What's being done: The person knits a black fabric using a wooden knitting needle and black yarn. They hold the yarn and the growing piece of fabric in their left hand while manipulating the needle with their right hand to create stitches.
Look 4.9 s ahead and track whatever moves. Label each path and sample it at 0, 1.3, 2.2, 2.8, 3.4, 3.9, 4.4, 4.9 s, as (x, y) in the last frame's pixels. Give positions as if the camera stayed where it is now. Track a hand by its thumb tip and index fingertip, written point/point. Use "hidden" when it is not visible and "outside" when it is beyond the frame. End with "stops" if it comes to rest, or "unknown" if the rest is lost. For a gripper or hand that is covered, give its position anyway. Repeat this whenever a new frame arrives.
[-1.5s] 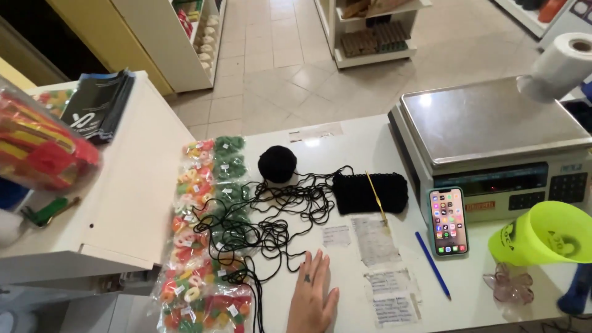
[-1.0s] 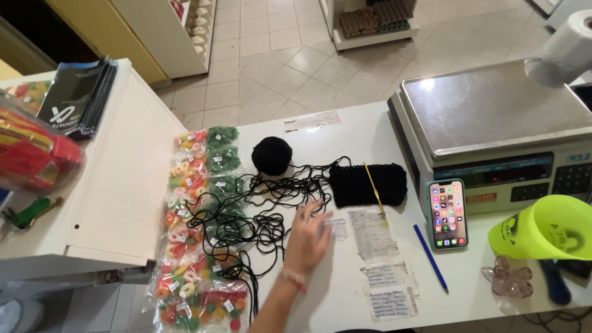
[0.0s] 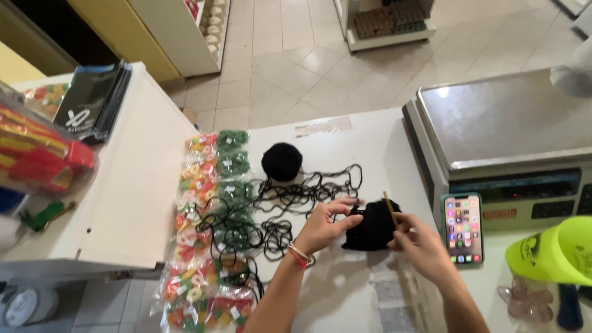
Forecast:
black crocheted fabric piece: (372, 226) outside outside outside outside outside outside outside
golden crochet hook: (391, 213) (394, 288) outside outside outside outside outside outside
left hand: (360, 216)/(356, 223) (373, 293)/(355, 262) (381, 301)/(386, 292) (379, 299)/(383, 287) (378, 302)/(381, 290) (371, 298)/(376, 287) (379, 308)/(378, 306) (378, 299)/(378, 281)
right hand: (396, 230)/(391, 216) (389, 275)/(380, 253) (477, 287)/(440, 281) (456, 298)/(450, 291) (442, 315)/(434, 306) (406, 330)/(401, 320) (422, 300)/(417, 286) (426, 314)/(449, 314)

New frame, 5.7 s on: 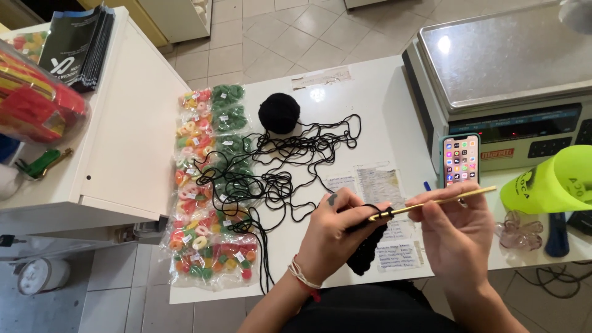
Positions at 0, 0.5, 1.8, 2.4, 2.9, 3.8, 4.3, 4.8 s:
black crocheted fabric piece: (364, 242) (363, 233) (350, 255) (357, 242) (351, 239) (346, 254) (333, 258) (346, 258)
golden crochet hook: (432, 203) (412, 236) (446, 225) (400, 227) (433, 210) (418, 206) (420, 208) (409, 207)
left hand: (382, 222)/(386, 204) (381, 219)/(385, 200) (382, 239)/(380, 234) (378, 226)/(379, 211) (365, 220)/(371, 206) (371, 244)/(376, 240) (360, 259)/(362, 260) (376, 251)/(371, 253)
right hand: (433, 209)/(446, 198) (398, 232)/(401, 238) (423, 226)/(446, 219) (384, 233)/(391, 231) (415, 214)/(435, 207) (411, 211)/(431, 193) (409, 217)/(429, 201) (408, 206)/(421, 199)

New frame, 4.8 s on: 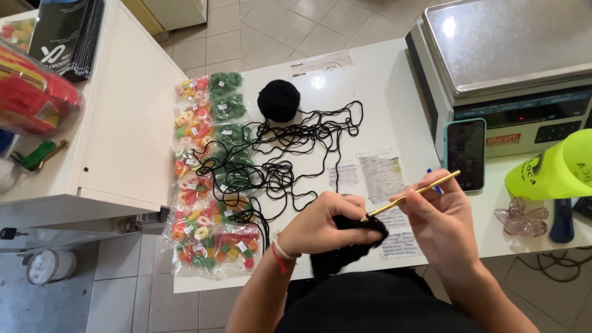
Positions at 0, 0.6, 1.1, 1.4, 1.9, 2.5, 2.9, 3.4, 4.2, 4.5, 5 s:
black crocheted fabric piece: (347, 248) (355, 241) (372, 211) (366, 219) (360, 208) (364, 249) (342, 269) (357, 247) (370, 221) (362, 210) (356, 211)
golden crochet hook: (412, 195) (425, 248) (404, 204) (434, 199) (424, 212) (433, 210) (426, 207) (445, 221) (423, 210) (432, 201) (407, 245)
left hand: (378, 241)/(373, 243) (384, 218)/(380, 213) (380, 206)/(380, 193) (373, 201)/(375, 196) (368, 199)/(365, 188) (379, 237)/(367, 239) (363, 268)/(364, 264) (379, 231)/(374, 231) (376, 208)/(374, 202) (367, 199)/(371, 192) (366, 196)/(363, 188)
right hand: (410, 195)/(424, 187) (400, 236)/(417, 246) (392, 204)/(403, 213) (413, 194)/(434, 201) (407, 209)/(425, 211) (423, 214)/(441, 207) (424, 208)/(432, 197) (424, 218)/(444, 218) (401, 205)/(420, 211) (413, 200)/(435, 202) (387, 231)/(401, 241)

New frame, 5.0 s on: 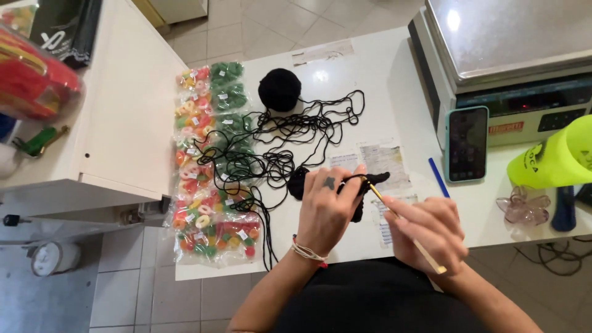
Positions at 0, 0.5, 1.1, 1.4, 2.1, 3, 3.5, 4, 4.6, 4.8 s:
black crocheted fabric piece: (355, 194) (368, 241) (369, 252) (400, 227) (429, 230) (425, 215) (412, 206) stops
golden crochet hook: (405, 226) (426, 196) (423, 190) (431, 194) (468, 201) (509, 189) (477, 216) (499, 196) (511, 191) (501, 202)
left hand: (365, 179)/(362, 171) (383, 223)/(377, 223) (389, 238)/(389, 238) (409, 204)/(405, 199) (429, 202)/(402, 209) (413, 195)/(412, 189) (413, 189)/(411, 181) (408, 183)/(411, 180) (405, 187)/(412, 183) (408, 185)/(412, 172)
right hand: (386, 213)/(399, 222) (414, 199)/(434, 193) (423, 190)/(425, 183) (420, 198)/(414, 195) (436, 197)/(435, 193) (478, 185)/(468, 186) (449, 194)/(443, 190) (463, 187)/(468, 184) (477, 191)/(481, 186) (464, 195)/(472, 190)

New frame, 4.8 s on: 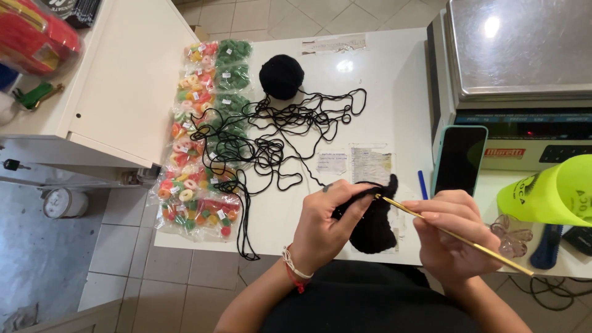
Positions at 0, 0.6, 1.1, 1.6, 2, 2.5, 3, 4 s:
black crocheted fabric piece: (372, 220) (371, 213) (361, 208) (358, 196) (357, 241) (356, 243) (376, 230) (375, 224)
golden crochet hook: (452, 234) (410, 215) (441, 188) (394, 219) (424, 193) (405, 187) (427, 188) (427, 211)
left hand: (368, 199)/(377, 186) (379, 207)/(379, 191) (366, 204)/(372, 187) (366, 196)/(369, 180) (365, 226)/(368, 222) (365, 223)/(369, 219) (368, 210)/(371, 208) (366, 207)/(370, 200)
right hand: (418, 220)/(428, 217) (387, 206)/(391, 205) (418, 195)/(431, 188) (379, 210)/(381, 209) (405, 203)/(416, 194) (401, 188)/(402, 183) (417, 188)/(424, 178) (409, 200)/(417, 208)

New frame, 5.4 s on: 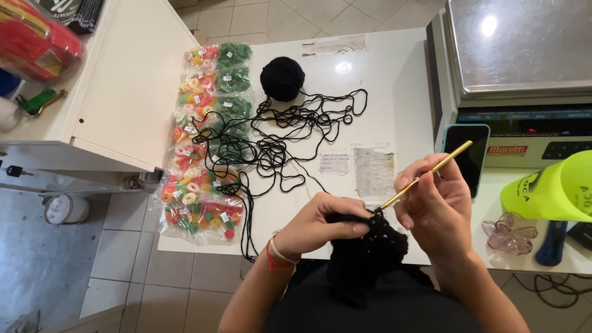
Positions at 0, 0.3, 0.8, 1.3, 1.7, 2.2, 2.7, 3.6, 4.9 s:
black crocheted fabric piece: (365, 252) (364, 248) (358, 223) (361, 201) (356, 214) (355, 194) (366, 236) (381, 225) (378, 217)
golden crochet hook: (426, 176) (409, 176) (442, 209) (397, 216) (444, 214) (412, 242) (433, 198) (416, 176) (438, 181)
left hand: (366, 231)/(374, 224) (367, 229)/(374, 225) (373, 209)/(377, 196) (374, 206)/(373, 192) (367, 206)/(371, 192) (365, 197)/(363, 189) (376, 222)/(371, 219) (384, 206)/(375, 205) (357, 196)/(363, 193)
right hand: (426, 173)/(424, 168) (413, 168)/(409, 168) (416, 203)/(430, 204) (386, 211)/(385, 212) (422, 211)/(435, 208) (393, 229)/(398, 228) (422, 202)/(433, 196) (416, 171)/(407, 176) (427, 178)/(435, 179)

